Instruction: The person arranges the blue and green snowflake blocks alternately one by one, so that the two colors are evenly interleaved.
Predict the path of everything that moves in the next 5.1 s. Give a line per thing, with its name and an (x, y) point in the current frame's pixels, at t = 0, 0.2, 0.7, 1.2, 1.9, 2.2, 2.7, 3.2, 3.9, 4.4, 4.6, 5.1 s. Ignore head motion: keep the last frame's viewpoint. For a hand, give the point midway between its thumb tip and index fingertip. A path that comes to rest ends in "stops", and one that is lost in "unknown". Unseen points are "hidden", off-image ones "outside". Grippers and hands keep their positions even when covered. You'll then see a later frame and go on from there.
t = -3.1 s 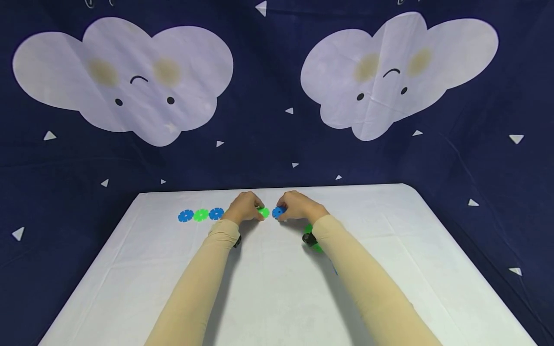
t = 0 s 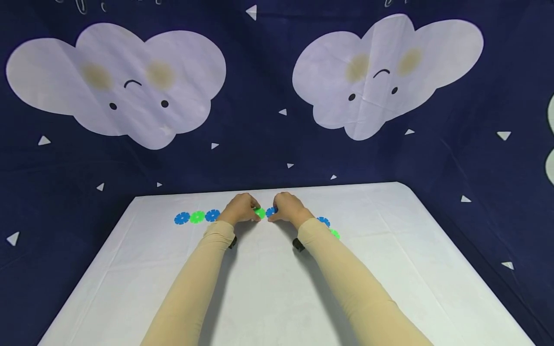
left hand: (260, 215) (260, 215) (260, 215) (260, 215) (269, 213) (275, 213) stops
right hand: (273, 215) (273, 214) (275, 214) (295, 217) (307, 229) (309, 231) (310, 232) (310, 232) (309, 231) (307, 228) stops

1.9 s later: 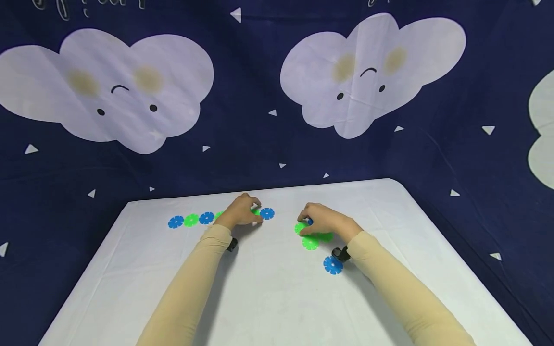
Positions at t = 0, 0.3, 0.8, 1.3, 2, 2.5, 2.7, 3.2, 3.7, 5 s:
green snowflake block: (302, 229) (302, 229) (302, 229) (302, 228) (300, 228) (299, 225) (299, 224) (298, 223) (298, 221) (282, 210)
right hand: (300, 228) (302, 230) (303, 231) (303, 231) (302, 230) (300, 228) (300, 228) (298, 227) (297, 223) (282, 212)

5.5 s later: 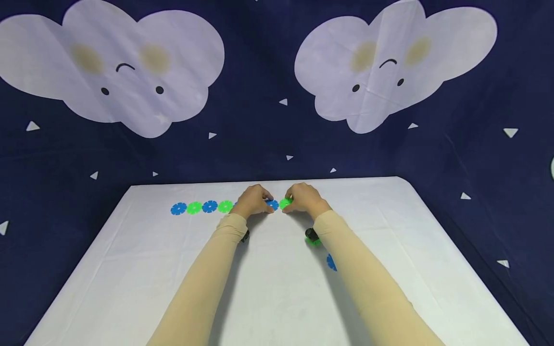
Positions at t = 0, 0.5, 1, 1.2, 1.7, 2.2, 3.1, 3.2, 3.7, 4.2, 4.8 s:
left hand: (274, 206) (274, 206) (274, 206) (273, 206) (274, 205) (275, 206) (285, 204) stops
right hand: (285, 205) (285, 206) (285, 206) (285, 205) (285, 205) (285, 204) (318, 215) (321, 217) (323, 223) (323, 222) (322, 218)

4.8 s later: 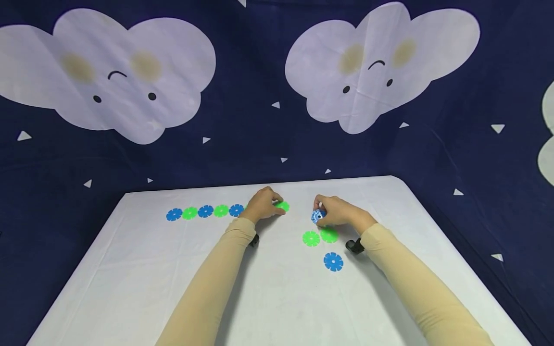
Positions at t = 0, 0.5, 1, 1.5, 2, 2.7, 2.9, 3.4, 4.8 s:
blue snowflake block: (318, 216) (319, 217) (318, 214) (310, 205) (308, 203) (300, 205) stops
right hand: (317, 219) (319, 219) (318, 217) (311, 208) (307, 204) (299, 206) stops

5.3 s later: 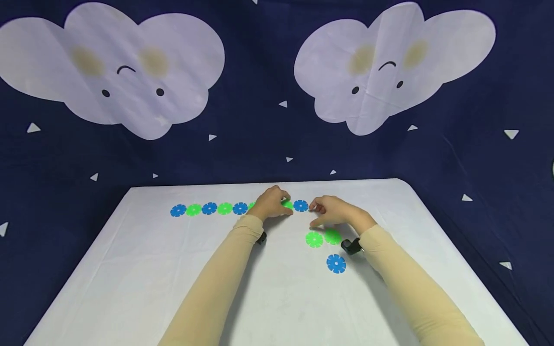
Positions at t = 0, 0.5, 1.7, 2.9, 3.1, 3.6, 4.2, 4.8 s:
green snowflake block: (314, 239) (314, 239) (315, 240) (314, 237) (314, 237) (317, 238) (323, 224) (322, 211)
left hand: (291, 206) (299, 206) stops
right hand: (310, 219) (312, 242) (315, 243) (316, 239) (315, 240) (317, 241) (323, 226) (321, 211)

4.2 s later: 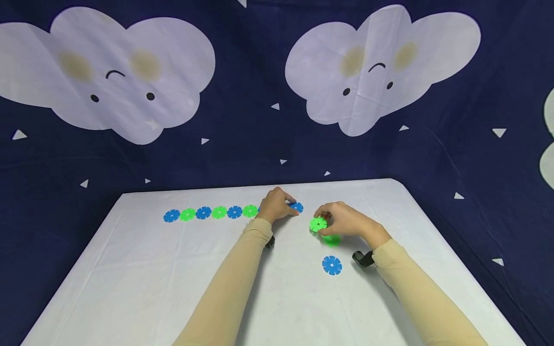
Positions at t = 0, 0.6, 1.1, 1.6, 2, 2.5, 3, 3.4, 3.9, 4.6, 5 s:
green snowflake block: (318, 225) (317, 212) (314, 206) stops
left hand: (297, 208) (297, 209) (297, 209) (297, 209) (297, 208) (298, 209) (297, 209) (298, 209) (298, 208) (307, 207) (311, 206)
right hand: (317, 227) (315, 213) (312, 206) (310, 207) (310, 207) (310, 207) (309, 207) (310, 208) (316, 213) (328, 261) (332, 270)

